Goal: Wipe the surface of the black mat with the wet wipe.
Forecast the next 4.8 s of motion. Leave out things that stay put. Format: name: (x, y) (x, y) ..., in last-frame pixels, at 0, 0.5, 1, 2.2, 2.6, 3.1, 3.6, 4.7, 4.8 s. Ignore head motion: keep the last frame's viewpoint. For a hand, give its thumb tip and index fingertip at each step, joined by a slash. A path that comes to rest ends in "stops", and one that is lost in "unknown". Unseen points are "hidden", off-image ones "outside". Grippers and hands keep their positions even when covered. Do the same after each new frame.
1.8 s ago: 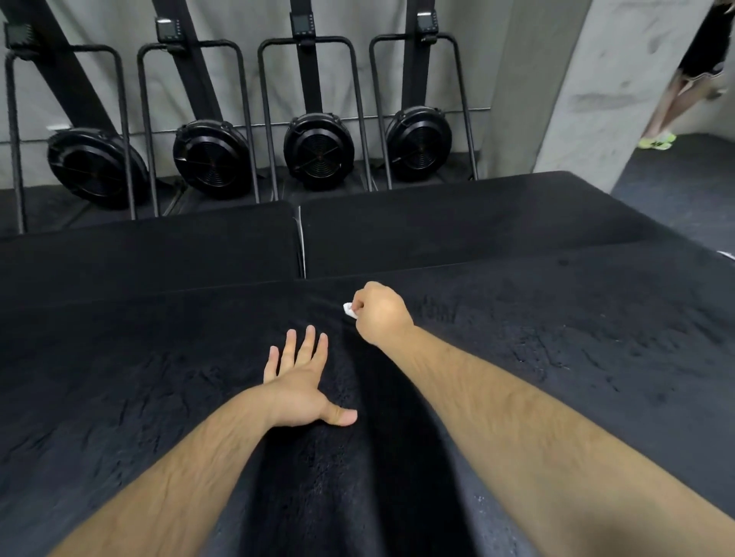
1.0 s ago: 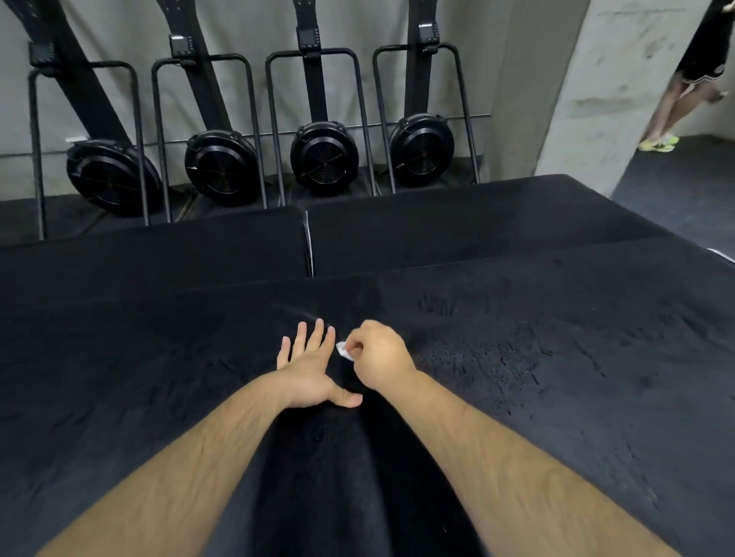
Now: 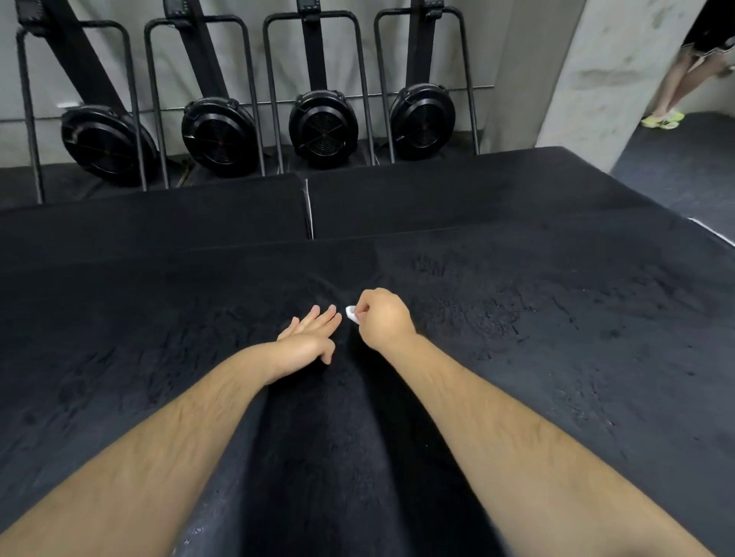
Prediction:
white wet wipe: (351, 314) (374, 340) (330, 412) (356, 485) outside outside outside (430, 520) (452, 471)
left hand: (327, 357)/(347, 317) (330, 383)/(341, 343) (313, 398)/(342, 345) (308, 541)/(314, 479) outside/(311, 548) outside outside/(319, 554) outside/(379, 458) outside/(379, 460)
right hand: (375, 319)/(371, 327) (395, 344)/(395, 353) (353, 420)/(344, 430) (391, 491)/(385, 513) outside outside outside (458, 549)/(437, 553) (483, 501)/(460, 498)

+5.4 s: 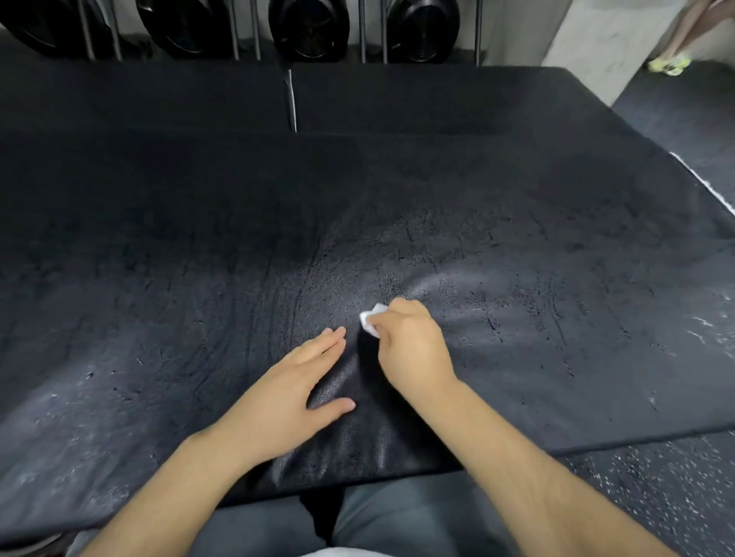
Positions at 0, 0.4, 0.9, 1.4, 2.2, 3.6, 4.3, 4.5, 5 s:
white wet wipe: (371, 319) (387, 303) (412, 296) (365, 300) (400, 244) (373, 229) (372, 219) (377, 211) (355, 146)
left hand: (355, 401)/(348, 329) (351, 404)/(344, 333) (352, 402)/(347, 334) (355, 401)/(350, 334) (346, 317)/(352, 277) (350, 295)/(342, 236) (347, 288)/(347, 229) (343, 287)/(344, 205) (345, 289)/(350, 205)
right hand: (398, 341)/(383, 343) (408, 332)/(392, 330) (376, 329)/(395, 301) (347, 329)/(350, 295) (376, 264)/(380, 242) (360, 249)/(357, 229) (360, 233)/(358, 221) (365, 227)/(364, 214) (349, 156)/(345, 149)

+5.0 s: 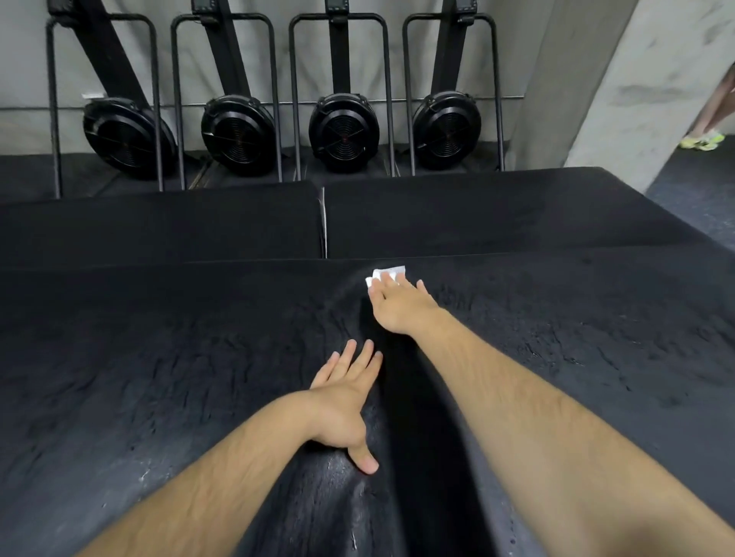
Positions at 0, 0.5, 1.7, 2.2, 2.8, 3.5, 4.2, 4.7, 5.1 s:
white wet wipe: (386, 276) (395, 295) (409, 278) (430, 329) (417, 263) (436, 323) (436, 315) (451, 344) (468, 367)
left hand: (375, 467)/(381, 350) (373, 463)/(379, 349) (423, 438)/(392, 342) (425, 437)/(394, 343) (421, 434)/(394, 342) (426, 432)/(396, 341) (422, 430)/(395, 340) (420, 439)/(405, 363) (415, 436)/(405, 362)
right hand: (379, 289)/(374, 276) (377, 315)/(381, 298) (398, 299)/(396, 280) (417, 351)/(414, 326) (403, 279)/(405, 265) (424, 343)/(421, 321) (423, 338)/(420, 318) (439, 367)/(437, 339) (453, 393)/(450, 362)

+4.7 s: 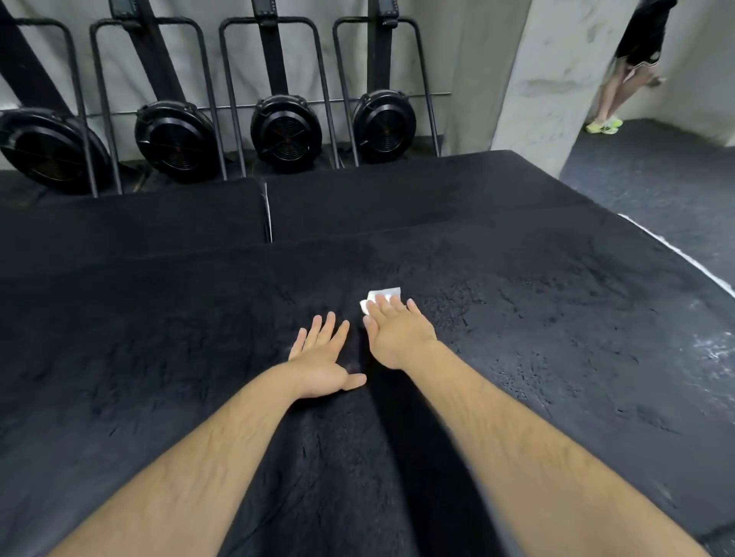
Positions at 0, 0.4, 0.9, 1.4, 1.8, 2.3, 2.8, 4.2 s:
white wet wipe: (381, 299) (395, 313) (398, 335) (384, 366) (389, 398) (409, 441) (450, 500) (510, 551)
left hand: (360, 376)/(344, 319) (356, 375)/(344, 318) (359, 375)/(351, 332) (355, 399)/(350, 358) (359, 429)/(355, 384) (368, 465)/(363, 416) (384, 550)/(376, 478) outside/(494, 531)
right hand: (372, 317)/(371, 297) (382, 334)/(381, 313) (391, 359)/(383, 340) (370, 402)/(368, 375) (384, 433)/(376, 402) (400, 480)/(388, 440) (443, 545)/(419, 496) outside

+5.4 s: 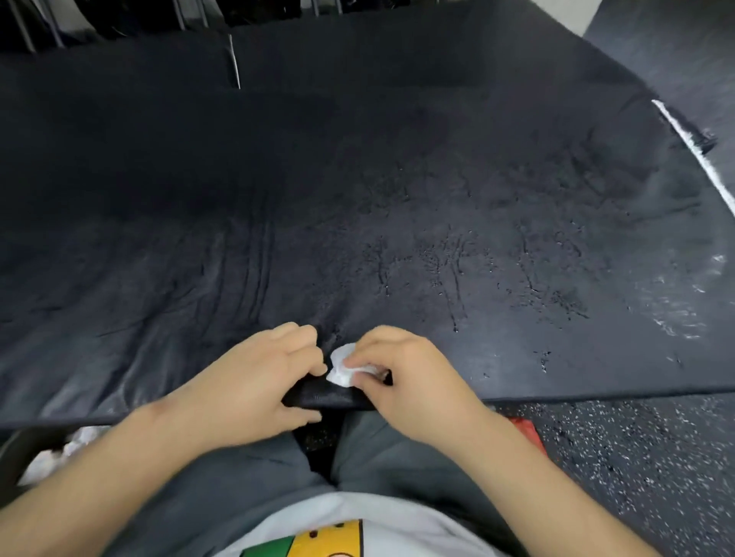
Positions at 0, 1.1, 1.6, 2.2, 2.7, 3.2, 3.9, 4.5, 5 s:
white wet wipe: (347, 365) (357, 283) (363, 259) (356, 236) (375, 192) (311, 210) (340, 173) (338, 146) (331, 122)
large black mat: (299, 235) (317, 253) stops
left hand: (319, 428)/(320, 385) (333, 316)/(341, 301) (326, 286)/(329, 269) (328, 271)/(324, 243) (329, 273)/(324, 245) (327, 272)/(324, 244) (329, 265)/(323, 266) (335, 192)/(326, 149) (336, 196)/(329, 152)
right hand: (361, 376)/(342, 375) (365, 288)/(353, 296) (374, 261)/(366, 265) (365, 239)/(348, 242) (393, 202)/(375, 217) (334, 234)/(307, 226) (362, 184)/(344, 196) (347, 151)/(346, 163) (350, 130)/(334, 140)

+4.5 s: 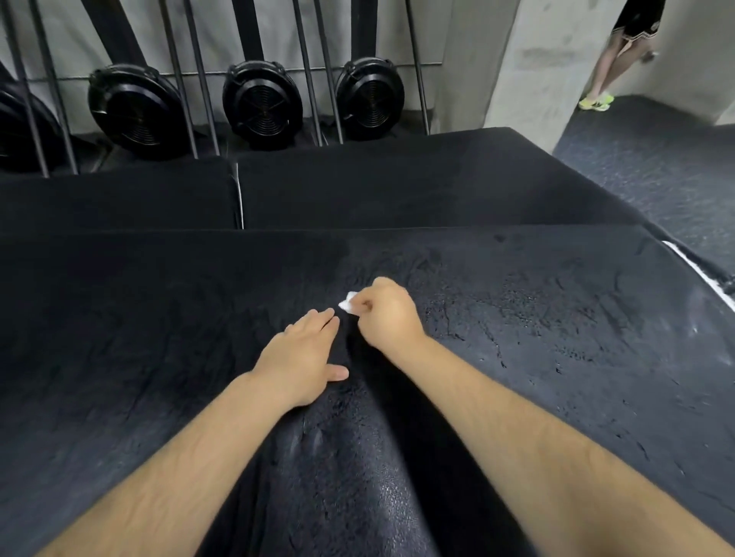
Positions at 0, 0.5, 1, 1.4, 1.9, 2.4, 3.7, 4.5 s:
white wet wipe: (349, 302) (341, 274) (341, 254) (367, 287) (360, 239) (388, 241) (382, 261) (426, 279)
left hand: (346, 364)/(335, 308) (347, 365)/(339, 310) (346, 363)/(339, 310) (380, 364)/(371, 301) (376, 361)/(374, 301) (376, 362)/(375, 303) (378, 359)/(362, 293) (376, 360)/(364, 300)
right hand: (358, 306)/(358, 322) (361, 279)/(344, 296) (355, 259)/(353, 261) (383, 287)/(372, 291) (376, 241)/(379, 237) (402, 242)/(400, 249) (405, 278)/(380, 264) (442, 290)/(441, 288)

